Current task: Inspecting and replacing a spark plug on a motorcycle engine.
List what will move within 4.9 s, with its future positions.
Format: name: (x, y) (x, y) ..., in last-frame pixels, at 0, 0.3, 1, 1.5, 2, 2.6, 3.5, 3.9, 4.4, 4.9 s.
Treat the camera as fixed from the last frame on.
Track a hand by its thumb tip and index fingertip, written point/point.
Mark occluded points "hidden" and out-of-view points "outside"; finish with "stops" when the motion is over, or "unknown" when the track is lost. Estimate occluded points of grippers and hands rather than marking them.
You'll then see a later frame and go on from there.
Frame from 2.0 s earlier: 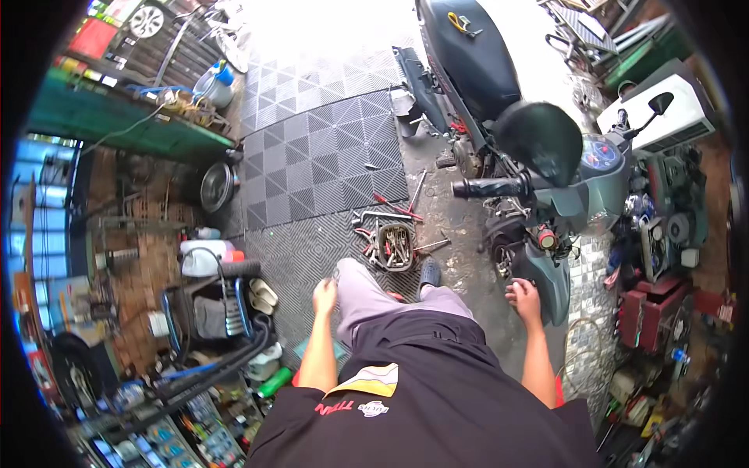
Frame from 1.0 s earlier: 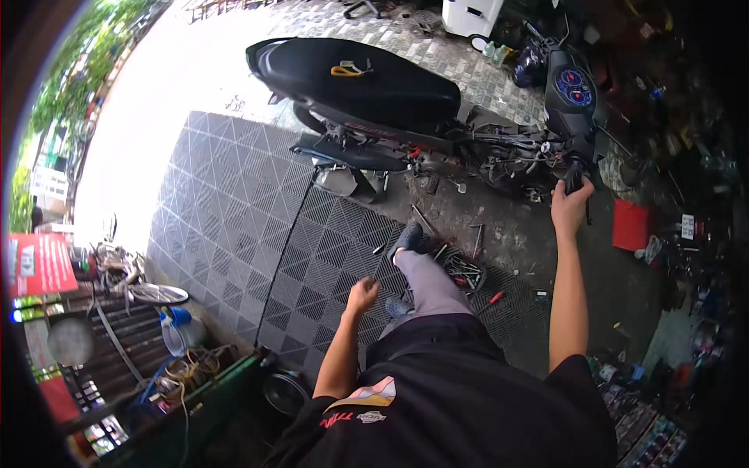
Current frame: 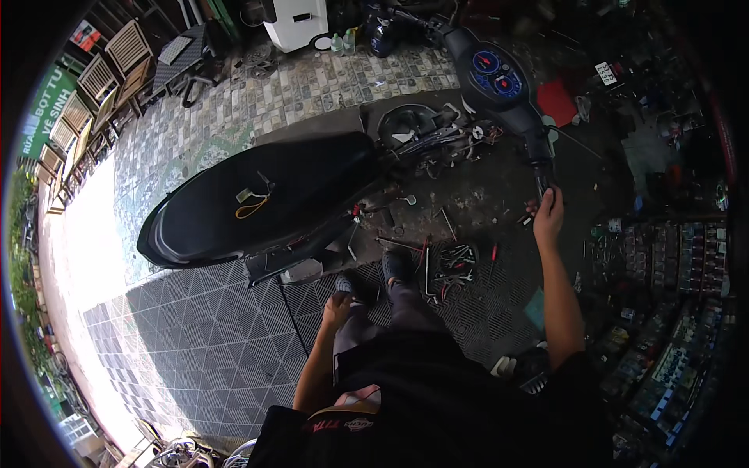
keys with yellow strap: (253, 200) (253, 200) (247, 204) (389, 184) (404, 209) (461, 157) (465, 136) (465, 135) (463, 143) (462, 150)
small black plastic part: hidden hidden hidden hidden hidden (503, 165) (507, 164) (507, 160) (510, 149) (515, 144)
left hand: (347, 296)/(349, 297) (320, 320)/(321, 322) (276, 191)/(267, 181) (406, 166)/(408, 164) (394, 191)/(398, 192) (463, 135)/(463, 141) (460, 138)/(459, 134) (465, 139)/(465, 136) (467, 140)/(470, 135) (469, 144)/(463, 141)
right hand: (549, 188)/(544, 183) (562, 190)/(551, 195) (558, 186)/(547, 191) (541, 208)/(523, 200) (446, 136)/(451, 123) (504, 167)/(502, 166) (509, 167)/(507, 167) (509, 163)/(507, 164) (512, 152)/(510, 153) (518, 149)/(517, 147)

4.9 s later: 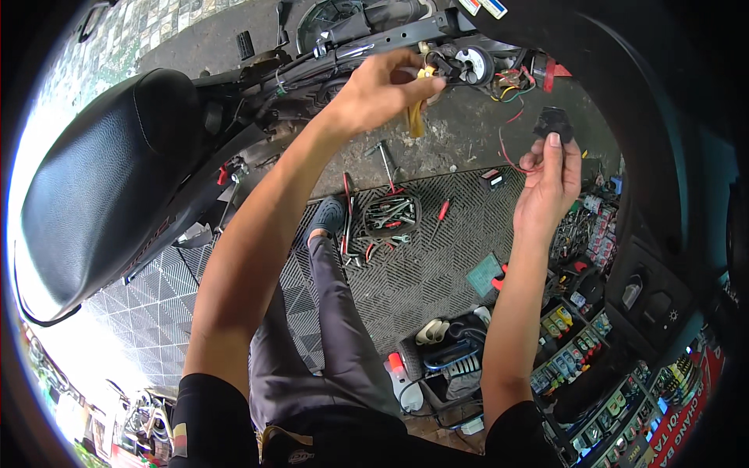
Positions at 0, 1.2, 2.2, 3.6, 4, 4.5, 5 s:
keys with yellow strap: (420, 96) (442, 99) (425, 94) (436, 103) (409, 89) (408, 103) (407, 91)
small black plastic part: (554, 124) (459, 159) (457, 147) (452, 149) (473, 167) (470, 148) (479, 137)
left hand: (442, 87)/(429, 72) (454, 146)/(461, 145) (291, 220)/(302, 215) (446, 123)/(438, 143) (417, 86)/(424, 108) (441, 119)/(439, 144) (220, 286)/(229, 280)
right hand: (555, 139)/(553, 130) (447, 159)/(461, 134) (451, 153)/(459, 129) (451, 157)/(468, 144) (464, 168)/(474, 162) (462, 155)/(472, 130) (478, 145)/(485, 125)

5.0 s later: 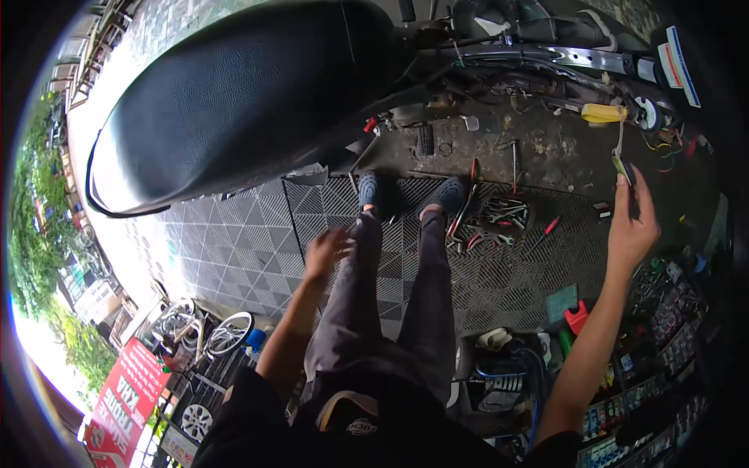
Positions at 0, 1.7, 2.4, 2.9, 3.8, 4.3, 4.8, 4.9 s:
small black plastic part: (627, 174) (633, 162) (624, 171) (642, 209) (635, 185) (630, 170) (638, 166) (636, 174)
left hand: (333, 230)/(340, 227) (140, 198)/(129, 198) (143, 198)/(132, 202) (173, 173)/(161, 178) (142, 181)/(139, 196) (130, 192)/(137, 205) (123, 205)/(125, 206) (135, 192)/(140, 201)
right hand: (625, 181)/(633, 165) (636, 168)/(640, 153) (621, 173)/(629, 158) (640, 210)/(648, 195) (629, 179)/(637, 169) (628, 179)/(635, 160) (625, 160)/(637, 142) (630, 177)/(642, 159)

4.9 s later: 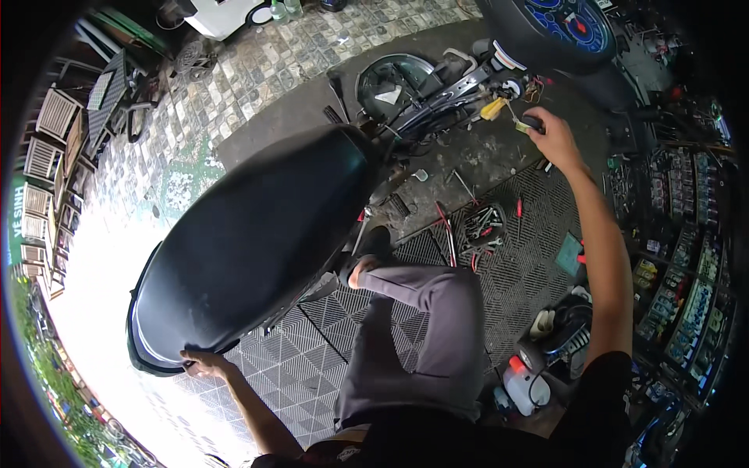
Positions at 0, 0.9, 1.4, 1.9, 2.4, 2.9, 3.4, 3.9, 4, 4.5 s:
left hand: (184, 346)/(187, 357) (172, 362)/(165, 377) (177, 353)/(188, 360) (401, 312)/(401, 301) (416, 269)/(414, 256) (415, 260)/(414, 249) (402, 251)/(401, 243) (405, 247)/(402, 239) (411, 244)/(410, 235) (411, 218)/(411, 211)
right hand: (530, 127)/(529, 112) (506, 126)/(504, 111) (522, 152)/(515, 140) (450, 170)/(453, 170) (441, 128)/(435, 135) (431, 124)/(428, 132) (429, 123)/(425, 130) (433, 125)/(429, 129) (432, 126)/(427, 130) (429, 131)/(420, 132)

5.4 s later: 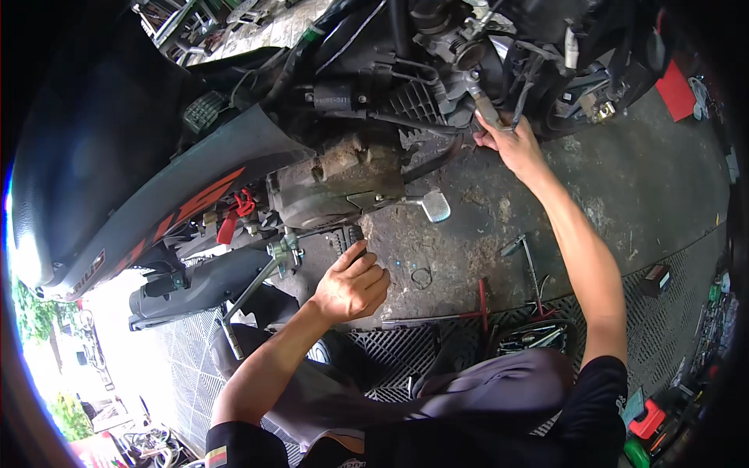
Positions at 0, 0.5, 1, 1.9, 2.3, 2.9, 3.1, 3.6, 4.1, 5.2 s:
black spark plug cap with lead: (479, 131) (483, 166) (486, 200) (475, 212) (460, 248) (494, 235) (494, 242) (477, 218) (475, 219) hidden
left hand: (381, 284)/(386, 276) (390, 281)/(390, 274) (439, 214)/(452, 188) (438, 224)/(444, 211) (449, 231)/(459, 215) (458, 222)/(469, 207) (459, 224)/(467, 207) (443, 222)/(447, 215) (438, 220)/(453, 208) (438, 213)/(444, 203)
right hand: (480, 115)/(475, 122) (496, 161)/(487, 196) (475, 234)/(478, 239) (465, 230)/(464, 221) (482, 253)/(470, 233) (490, 238)/(489, 219) (487, 242)/(488, 222) (480, 243)/(480, 227) (477, 239)/(473, 234) (467, 398)/(474, 385)

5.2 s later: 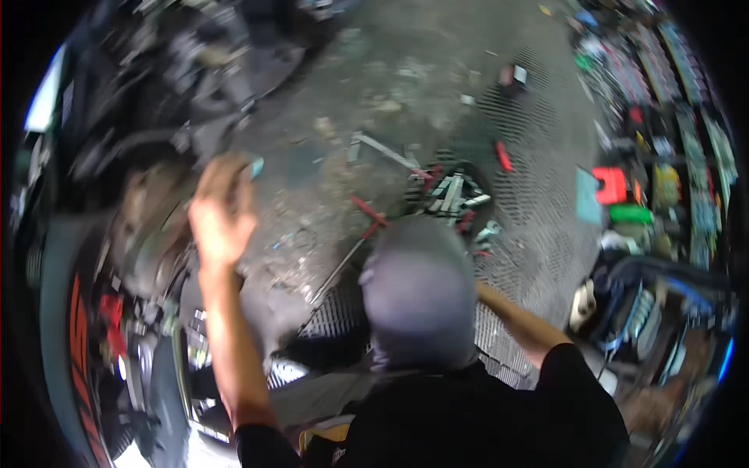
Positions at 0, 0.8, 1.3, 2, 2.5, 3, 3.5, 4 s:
dark basket of tools: (453, 195) (480, 137) (485, 120) (485, 120) (485, 120) (485, 120) (485, 120) hidden
swivel spark plug wrench with red T-handle: (392, 156) (392, 156) (392, 156) (365, 152) (435, 124) (404, 66) (372, 135) (308, 90)
bunch of spanners and pliers: (483, 238) (483, 238) (468, 207) hidden hidden hidden hidden hidden
left hand: (240, 179)/(238, 167) (234, 183)/(237, 186) (240, 186)/(243, 184) (251, 186)/(246, 179) (251, 173)/(249, 172) (228, 176)/(225, 171) (405, 230)/(399, 230) (403, 201)/(394, 208)
right hand: (437, 295)/(432, 282) (492, 175)/(473, 176) (460, 248)/(482, 228) (409, 151)/(420, 147) (478, 140)/(472, 133) (472, 70)/(468, 57) (409, 109)/(409, 103) (355, 81)/(354, 80)

